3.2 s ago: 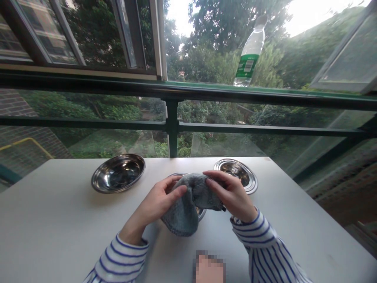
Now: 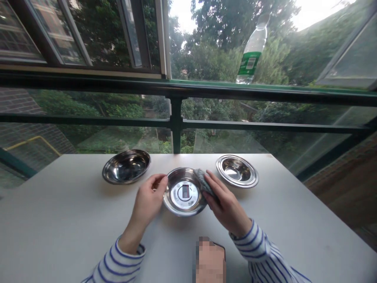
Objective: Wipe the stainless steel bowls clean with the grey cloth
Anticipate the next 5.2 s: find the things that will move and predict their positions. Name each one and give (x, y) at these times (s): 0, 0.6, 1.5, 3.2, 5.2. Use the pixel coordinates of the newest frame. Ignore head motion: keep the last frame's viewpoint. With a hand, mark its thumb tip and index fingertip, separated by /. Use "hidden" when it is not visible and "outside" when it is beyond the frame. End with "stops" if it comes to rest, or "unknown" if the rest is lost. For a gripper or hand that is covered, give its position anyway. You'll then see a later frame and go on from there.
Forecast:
grey cloth: (204, 183) (200, 193) (176, 206) (169, 201) (169, 203)
left hand: (170, 179)/(168, 178) (168, 193)/(166, 184) (166, 196)/(175, 188) (162, 194)/(170, 188) (162, 195)/(172, 190)
right hand: (206, 195)/(203, 174) (203, 206)/(198, 191) (178, 222)/(173, 204) (169, 220)/(166, 201) (168, 222)/(166, 202)

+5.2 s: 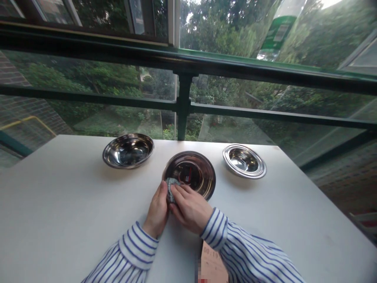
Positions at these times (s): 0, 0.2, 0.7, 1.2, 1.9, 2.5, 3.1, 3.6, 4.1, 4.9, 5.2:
grey cloth: (172, 189) (184, 196) (185, 196) (184, 196) (170, 192) (177, 193) (179, 193) (176, 194) (174, 195) (173, 190) (172, 188)
right hand: (171, 206)/(169, 188) (184, 214)/(179, 200) (184, 215)/(179, 200) (184, 215)/(179, 200) (171, 210)/(168, 191) (175, 210)/(171, 193) (181, 211)/(174, 195) (179, 215)/(172, 198) (177, 215)/(169, 198) (171, 204)/(168, 189) (170, 201)/(168, 186)

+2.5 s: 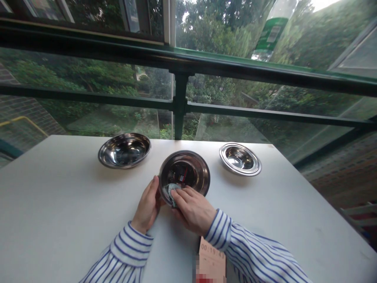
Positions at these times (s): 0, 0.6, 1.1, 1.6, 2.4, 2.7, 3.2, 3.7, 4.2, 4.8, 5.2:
grey cloth: (174, 193) (176, 193) (174, 194) (172, 195) (171, 190) (169, 188) (176, 192) (180, 195) (176, 196) (184, 196) (165, 195)
right hand: (173, 210)/(168, 193) (179, 211)/(172, 195) (177, 215)/(169, 198) (174, 215)/(167, 198) (169, 204)/(166, 189) (168, 201)/(165, 186) (177, 209)/(173, 196) (182, 215)/(175, 200) (180, 216)/(172, 199) (186, 217)/(179, 202) (170, 215)/(164, 196)

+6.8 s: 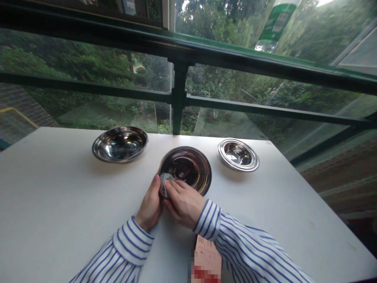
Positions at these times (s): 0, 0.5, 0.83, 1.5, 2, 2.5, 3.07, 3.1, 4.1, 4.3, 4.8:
grey cloth: (166, 183) (166, 187) (176, 191) (165, 185) (178, 192) (167, 181) (179, 190) (176, 190) (181, 193) (163, 190) (168, 191)
left hand: (160, 174)/(172, 170) (159, 172)/(172, 170) (158, 170)/(169, 167) (159, 172)/(173, 170) (156, 170)/(169, 168) (164, 176)/(167, 164) (161, 174)/(164, 163) (160, 174)/(165, 163) stops
right hand: (165, 204)/(163, 183) (168, 208)/(163, 188) (176, 211)/(169, 195) (165, 204)/(161, 185) (181, 213)/(174, 197) (165, 195)/(161, 178) (181, 209)/(172, 195) (178, 209)/(170, 193) (184, 212)/(176, 198) (167, 209)/(161, 190) (170, 209)/(165, 192)

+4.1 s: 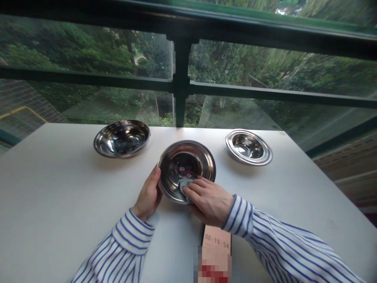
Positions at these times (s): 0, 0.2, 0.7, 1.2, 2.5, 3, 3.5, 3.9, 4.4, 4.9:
grey cloth: (186, 188) (167, 184) (173, 186) (187, 190) (166, 176) (171, 187) (174, 187) (168, 184) (174, 185) (182, 188)
stainless steel bowl with label: (187, 171) (185, 169) (186, 170) (188, 173) (185, 168) (183, 170) (180, 172) (181, 167) (179, 169) (183, 173)
left hand: (160, 167)/(169, 158) (159, 166)/(169, 158) (160, 167)/(171, 159) (160, 166)/(171, 159) (160, 167)/(173, 162) (153, 164)/(170, 159) (147, 162)/(165, 154) (153, 167)/(171, 160) (149, 167)/(170, 159) (149, 168)/(172, 160)
right hand: (189, 207)/(181, 193) (171, 204)/(165, 185) (175, 204)/(169, 187) (187, 208)/(180, 193) (163, 194)/(163, 176) (172, 205)/(167, 189) (176, 205)/(170, 191) (168, 200)/(163, 185) (176, 204)/(171, 190) (184, 208)/(176, 193)

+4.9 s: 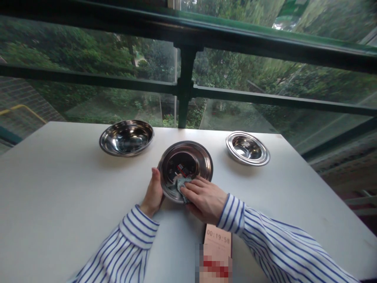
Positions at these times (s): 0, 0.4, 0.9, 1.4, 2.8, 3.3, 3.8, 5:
grey cloth: (183, 186) (174, 186) (174, 188) (178, 186) (168, 188) (176, 190) (186, 190) (185, 189)
right hand: (186, 206)/(178, 192) (174, 205)/(169, 190) (175, 207)/(169, 189) (178, 206)/(172, 189) (174, 207)/(168, 189) (182, 212)/(173, 196) (187, 211)/(177, 197) (188, 213)/(177, 196)

